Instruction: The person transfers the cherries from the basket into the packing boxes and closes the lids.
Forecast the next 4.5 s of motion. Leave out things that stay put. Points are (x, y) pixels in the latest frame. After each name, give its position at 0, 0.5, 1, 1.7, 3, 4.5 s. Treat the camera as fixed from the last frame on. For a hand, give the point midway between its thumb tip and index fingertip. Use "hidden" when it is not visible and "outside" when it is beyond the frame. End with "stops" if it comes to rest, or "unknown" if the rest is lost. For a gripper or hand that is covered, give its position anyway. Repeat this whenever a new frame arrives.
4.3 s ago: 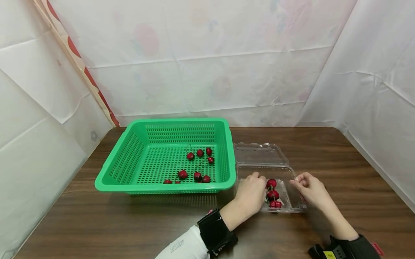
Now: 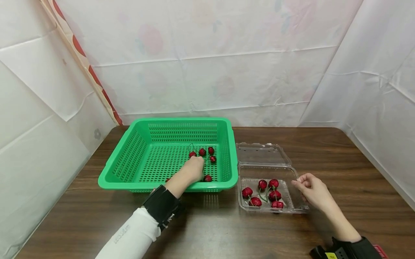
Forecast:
pair of red cherries: (202, 175) (203, 163) (202, 155) (203, 146) (247, 163) (259, 189)
left hand: (195, 173) (198, 165) (200, 154) (202, 145) (249, 169) (256, 192)

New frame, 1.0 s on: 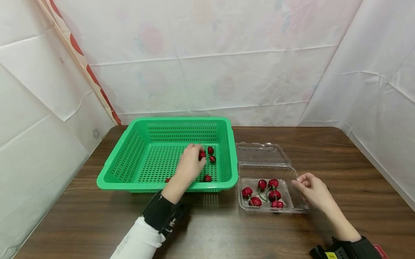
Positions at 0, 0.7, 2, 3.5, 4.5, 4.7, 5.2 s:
pair of red cherries: (202, 155) (203, 146) (248, 163) (259, 189) (251, 184) stops
left hand: (199, 154) (201, 145) (249, 169) (256, 192) (254, 198) stops

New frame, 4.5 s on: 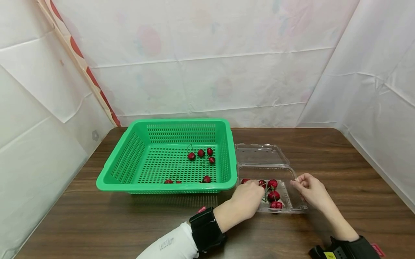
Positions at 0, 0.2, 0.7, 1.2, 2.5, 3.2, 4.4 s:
left hand: (253, 198) (253, 199) (253, 199) (250, 194) (197, 166) (180, 178) (177, 184)

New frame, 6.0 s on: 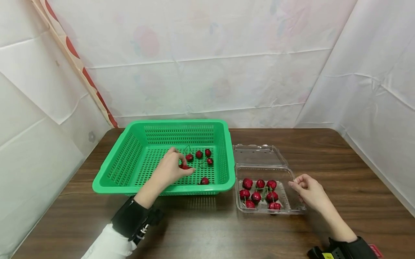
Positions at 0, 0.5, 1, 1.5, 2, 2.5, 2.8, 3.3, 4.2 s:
pair of red cherries: (184, 167) (193, 168) (212, 174) (234, 182) (257, 192) (264, 194) (265, 194) (262, 191) hidden
left hand: (184, 172) (194, 171) (213, 179) (235, 186) (257, 196) (263, 197) (263, 199) (258, 196) (260, 200)

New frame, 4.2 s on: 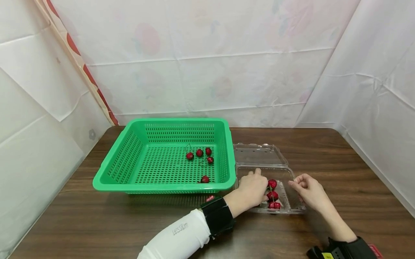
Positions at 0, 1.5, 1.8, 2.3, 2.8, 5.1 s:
left hand: (260, 199) (252, 179) (239, 169) (216, 163) (205, 171) (200, 183)

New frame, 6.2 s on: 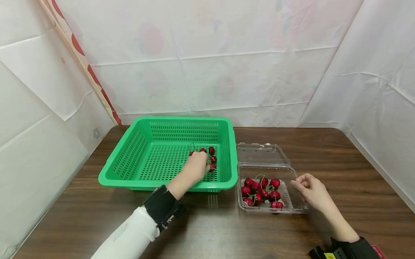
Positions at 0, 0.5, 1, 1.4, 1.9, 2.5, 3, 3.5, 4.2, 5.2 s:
red cherries with stems: (212, 168) (213, 158) (218, 155) (234, 159) (251, 164) (273, 172) (279, 178) (283, 184) hidden (290, 200)
left hand: (201, 165) (202, 162) (211, 160) (226, 163) (244, 169) (265, 176) (271, 179) (273, 184) (280, 190) (283, 194)

